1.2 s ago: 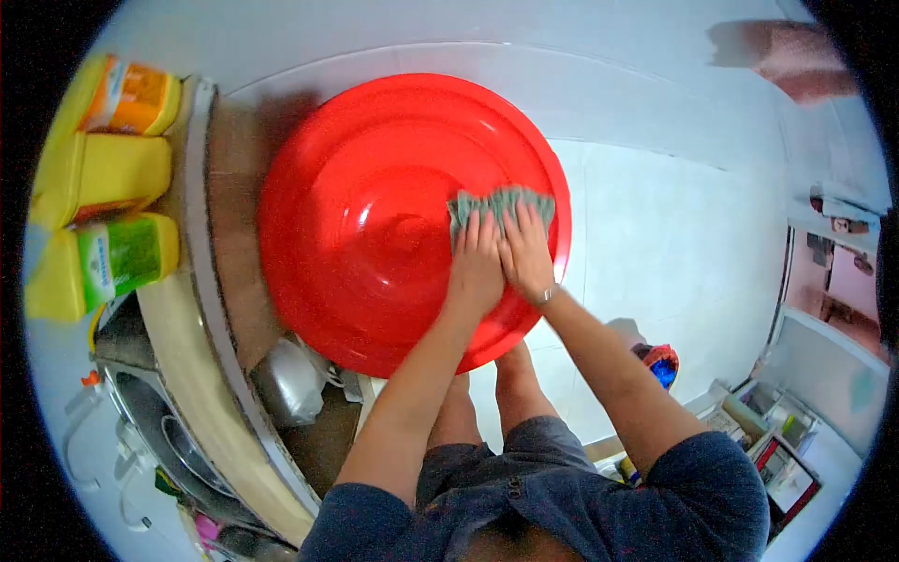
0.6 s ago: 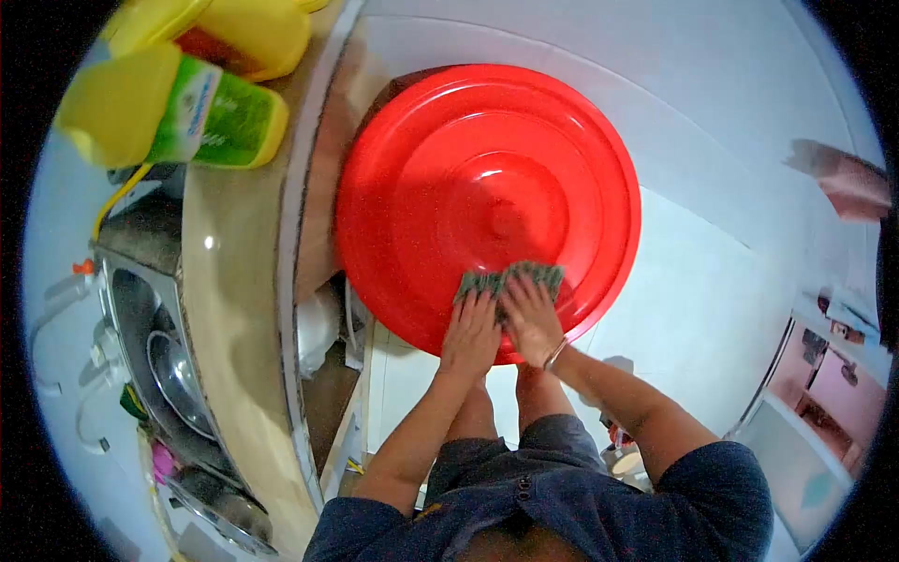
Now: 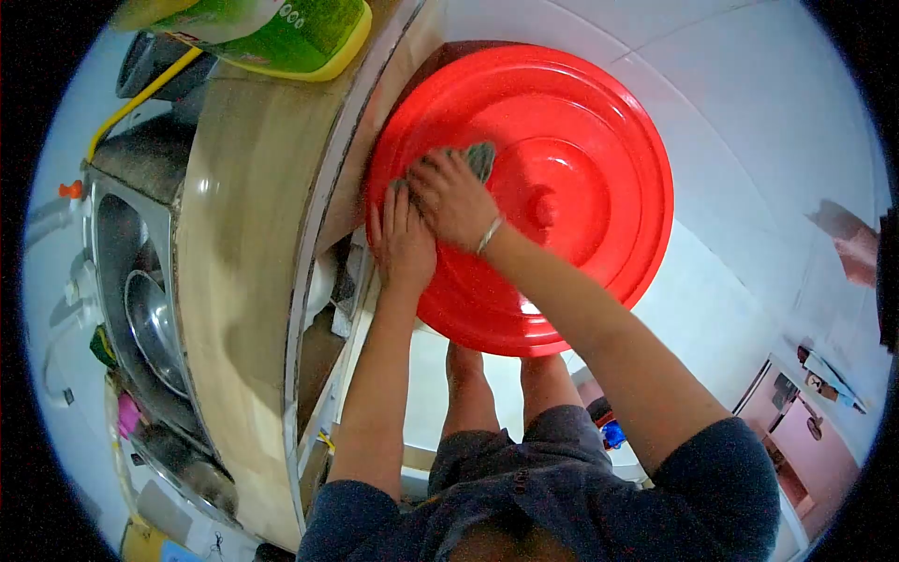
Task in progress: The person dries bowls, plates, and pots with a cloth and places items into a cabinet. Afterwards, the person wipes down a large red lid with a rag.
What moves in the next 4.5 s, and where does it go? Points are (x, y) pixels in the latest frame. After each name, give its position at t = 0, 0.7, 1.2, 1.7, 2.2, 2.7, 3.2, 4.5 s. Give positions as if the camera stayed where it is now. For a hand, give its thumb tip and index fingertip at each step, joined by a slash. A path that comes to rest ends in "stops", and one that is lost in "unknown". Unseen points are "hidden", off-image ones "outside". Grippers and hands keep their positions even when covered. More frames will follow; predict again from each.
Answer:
gray-green rag: (447, 171) (502, 300) (467, 220) (484, 199) (484, 189) (574, 181) (482, 232) (628, 168)
left hand: (425, 219)/(412, 190) (493, 339)/(474, 311) (460, 244)/(446, 213) (478, 226)/(472, 192) (489, 223)/(476, 185) (561, 192)/(575, 172) (478, 260)/(471, 227) (649, 208)/(651, 185)
right hand: (427, 205)/(419, 175) (517, 326)/(490, 315) (478, 250)/(482, 212) (490, 218)/(495, 193) (498, 206)/(496, 175) (585, 216)/(579, 198) (494, 272)/(487, 243) (659, 210)/(659, 192)

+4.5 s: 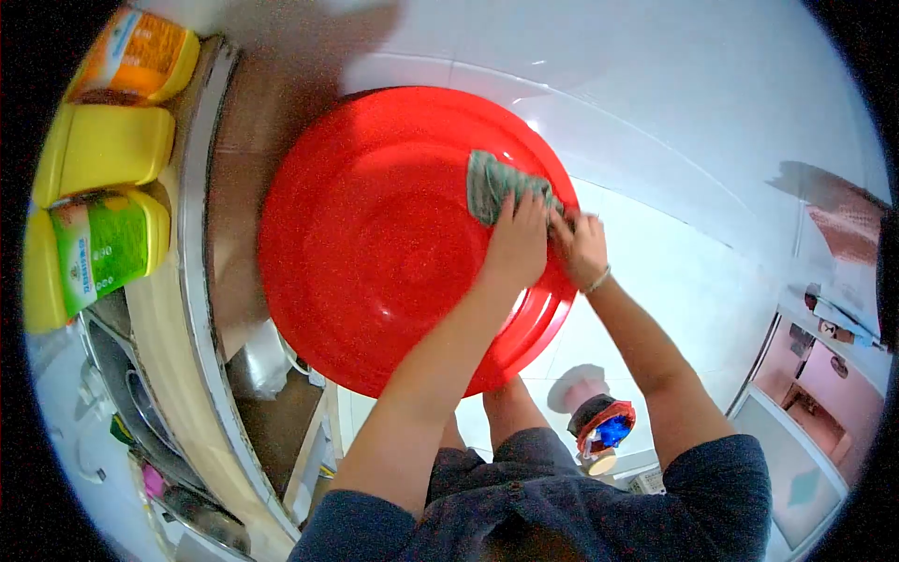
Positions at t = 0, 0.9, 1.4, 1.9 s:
gray-green rag: (506, 190) (498, 341) (399, 380) (257, 284)
left hand: (538, 230)/(539, 201) (506, 377)/(513, 350) (412, 407)/(410, 385) (283, 316)/(263, 295)
right hand: (556, 226)/(550, 206) (528, 368)/(528, 346) (431, 400)/(423, 386) (273, 279)/(262, 270)

